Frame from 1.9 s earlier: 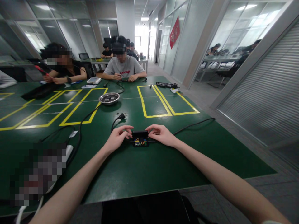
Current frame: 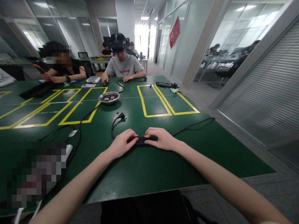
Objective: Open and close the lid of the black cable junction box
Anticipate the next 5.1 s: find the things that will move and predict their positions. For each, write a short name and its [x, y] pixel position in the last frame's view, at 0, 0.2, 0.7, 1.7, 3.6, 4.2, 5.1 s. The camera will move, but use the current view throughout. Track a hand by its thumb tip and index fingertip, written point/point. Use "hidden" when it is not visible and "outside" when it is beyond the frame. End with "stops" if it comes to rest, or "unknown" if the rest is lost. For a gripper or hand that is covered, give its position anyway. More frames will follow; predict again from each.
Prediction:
black junction box lid: [141, 141] [142, 140] [141, 142] [142, 137] [191, 110] [191, 110] hidden
black junction box base: [141, 144] [142, 144] [142, 146] [143, 141] [190, 113] [187, 112] [184, 115]
left hand: [137, 138]/[136, 141] [138, 139]/[139, 139] [143, 150]/[136, 144] [142, 143]/[141, 138] [141, 144]/[146, 128] [142, 145]/[147, 134] [142, 146]/[146, 139]
right hand: [144, 143]/[145, 140] [143, 144]/[145, 139] [144, 150]/[144, 142] [144, 143]/[142, 137] [185, 114]/[191, 108] [192, 110]/[191, 110] [183, 112]/[188, 115]

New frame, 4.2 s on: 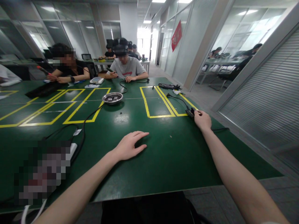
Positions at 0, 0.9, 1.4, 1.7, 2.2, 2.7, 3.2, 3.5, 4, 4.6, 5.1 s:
black junction box lid: [194, 112] hidden hidden hidden [142, 138] [143, 135] [141, 129] [140, 127] stops
black junction box base: [190, 114] [187, 117] [188, 118] [188, 117] [149, 144] [147, 148] stops
circuit board with black power cable: [193, 114] [193, 114] [198, 113] [193, 115] [153, 140] [155, 135] [156, 134] [146, 137] [141, 137] stops
left hand: [145, 146]/[150, 134] [146, 146]/[150, 139] [146, 146]/[149, 140] [146, 146]/[149, 141] [147, 147]/[148, 137] [144, 147]/[146, 135] [142, 147]/[145, 130] [142, 146]/[146, 133] [137, 139]/[141, 134] [134, 132]/[132, 139] [133, 129]/[128, 139]
right hand: [195, 112]/[194, 112] [186, 114]/[191, 117] [190, 113]/[196, 113] [186, 116]/[191, 116] [150, 145]/[149, 141] [152, 139]/[158, 136] [160, 135]/[156, 131] [150, 138]/[148, 135] [143, 138]/[141, 136] [143, 137]/[139, 133] [150, 128]/[157, 137]

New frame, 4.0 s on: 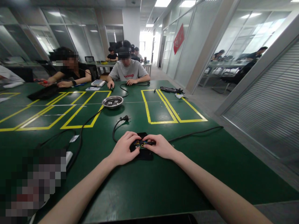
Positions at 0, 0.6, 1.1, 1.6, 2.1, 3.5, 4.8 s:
black junction box base: [145, 155] [145, 155] [145, 155] [145, 155] [145, 155] [136, 147] [137, 146]
circuit board with black power cable: [142, 144] [141, 144] [142, 144] [143, 151] [141, 146] stops
left hand: [137, 147]/[142, 141] [134, 139]/[131, 146] [133, 135]/[128, 146] [135, 143]/[127, 151] [134, 138]/[129, 146] [138, 151]/[133, 145] [138, 149]/[134, 143]
right hand: [144, 146]/[141, 143] [143, 144]/[140, 140] [151, 135]/[158, 145] [150, 140]/[157, 149] [151, 137]/[155, 145] [152, 134]/[157, 143] [149, 139]/[153, 144]

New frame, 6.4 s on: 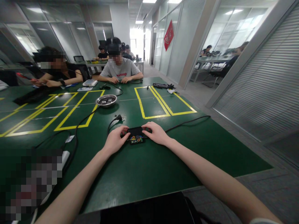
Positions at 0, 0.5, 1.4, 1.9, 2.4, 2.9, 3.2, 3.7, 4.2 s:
black junction box lid: [135, 131] [136, 133] [137, 138] [136, 137] [136, 138] [138, 138] [135, 140] [139, 139] [141, 140]
left hand: [129, 133]/[129, 130] [128, 137]/[132, 134] [133, 145]/[131, 141] [134, 143]/[130, 139] [134, 142]/[133, 140] [139, 143]/[134, 142] [139, 145]/[134, 142] [139, 144]/[134, 142] [140, 146]/[136, 143]
right hand: [143, 132]/[140, 130] [144, 134]/[140, 131] [143, 145]/[142, 138] [141, 144]/[139, 137] [138, 143]/[136, 137] [137, 144]/[137, 138] [139, 143]/[135, 137] [141, 147]/[136, 136] [140, 146]/[139, 140]

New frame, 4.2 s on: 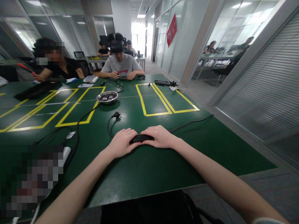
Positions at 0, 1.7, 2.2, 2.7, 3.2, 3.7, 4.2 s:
black junction box lid: [142, 138] hidden hidden [197, 109] hidden hidden hidden
black junction box base: [142, 141] hidden [190, 113] [190, 113] [192, 112] [173, 124] [149, 138]
circuit board with black power cable: hidden hidden hidden [191, 111] [193, 109] [174, 120] [151, 133]
left hand: [141, 143]/[137, 140] [142, 143]/[145, 139] [141, 142]/[145, 139] [141, 142]/[145, 138] [141, 142]/[145, 138] [141, 142]/[145, 139] [141, 140]/[143, 134]

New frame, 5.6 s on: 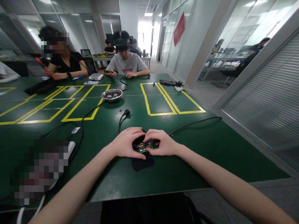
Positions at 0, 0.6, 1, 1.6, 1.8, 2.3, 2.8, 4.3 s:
black junction box lid: [142, 137] [141, 135] [142, 135] [142, 131] stops
circuit board with black power cable: [145, 146] [146, 145] [146, 146] [141, 142] [142, 141] [140, 139] [140, 136] [138, 144]
left hand: [145, 161]/[147, 137] [144, 160]/[144, 141] [145, 160]/[139, 146] [143, 147]/[140, 143] [143, 146]/[140, 142] [144, 146]/[142, 135] [144, 146]/[140, 132] [132, 132]/[123, 141]
right hand: [147, 149]/[143, 145] [149, 146]/[146, 144] [148, 147]/[146, 145] [142, 144]/[143, 142] [145, 143]/[142, 139] [149, 137]/[151, 138] [149, 135]/[150, 136] [148, 142]/[150, 143]

